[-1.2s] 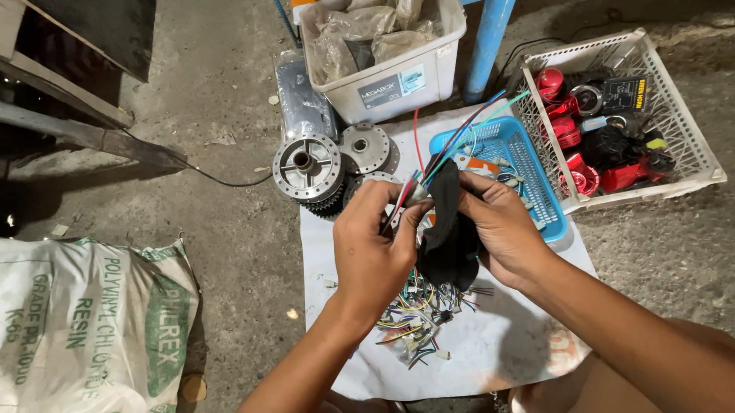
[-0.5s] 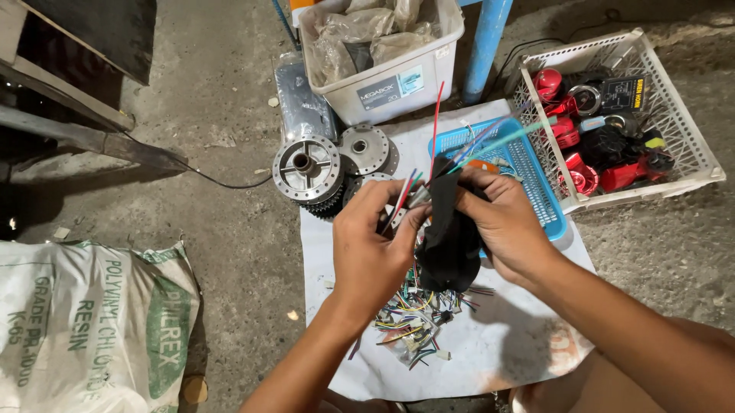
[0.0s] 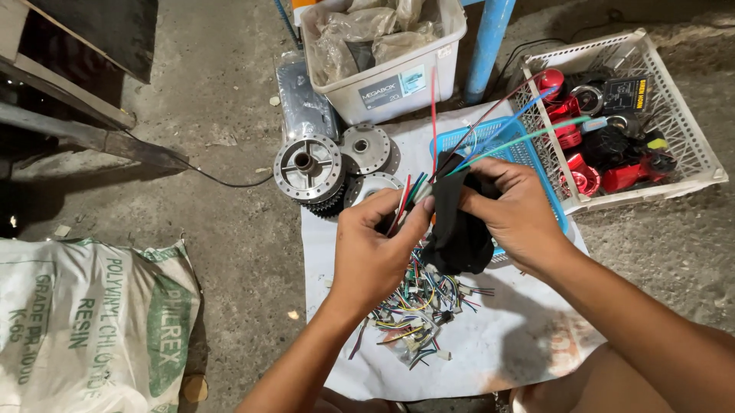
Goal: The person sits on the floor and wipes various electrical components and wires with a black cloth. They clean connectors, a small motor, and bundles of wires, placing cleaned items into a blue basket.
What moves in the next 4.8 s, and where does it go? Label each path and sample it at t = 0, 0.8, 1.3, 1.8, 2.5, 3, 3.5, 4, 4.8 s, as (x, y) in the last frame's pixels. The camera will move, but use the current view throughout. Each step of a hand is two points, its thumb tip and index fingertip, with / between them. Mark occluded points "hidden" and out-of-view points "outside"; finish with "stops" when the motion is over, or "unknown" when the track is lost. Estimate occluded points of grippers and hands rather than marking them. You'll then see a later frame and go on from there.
black cloth: (458, 232) (483, 213) (537, 167) (478, 223) (523, 186) (476, 219) (509, 191) (453, 237) (447, 250)
bunch of colored wires with white connectors: (430, 184) (441, 185) (439, 184) (438, 183) (452, 192) (432, 177) (461, 191) (433, 181) (430, 181)
left hand: (431, 207)/(433, 204) (437, 213)/(443, 202) (432, 212)/(434, 205) (436, 210)/(438, 187) (442, 220)/(445, 199) (423, 208)/(425, 180) (438, 227)/(445, 199) (428, 207)/(430, 205) (429, 196)/(426, 206)
right hand: (445, 195)/(450, 182) (489, 173)/(483, 159) (584, 91)/(578, 84) (477, 186)/(464, 166) (549, 118)/(547, 117) (485, 161)/(479, 175) (549, 104)/(540, 123) (449, 204)/(444, 179) (442, 199)/(439, 188)

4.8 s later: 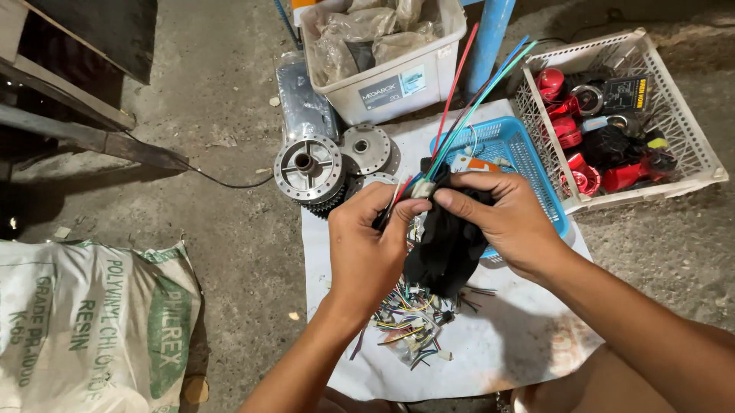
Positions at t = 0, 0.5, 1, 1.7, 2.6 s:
black cloth: (446, 250) (449, 250) (446, 267) (437, 261) (449, 262)
bunch of colored wires with white connectors: (428, 180) (433, 184) (404, 185) (381, 174) (364, 178)
left hand: (427, 195)/(425, 205) (419, 201)/(420, 226) (427, 198)/(427, 196) (405, 179)/(414, 178) (375, 188)/(387, 188)
right hand: (441, 199)/(438, 187) (432, 212)/(432, 195) (431, 242)/(422, 223) (433, 209)/(416, 230) (437, 203)/(440, 235)

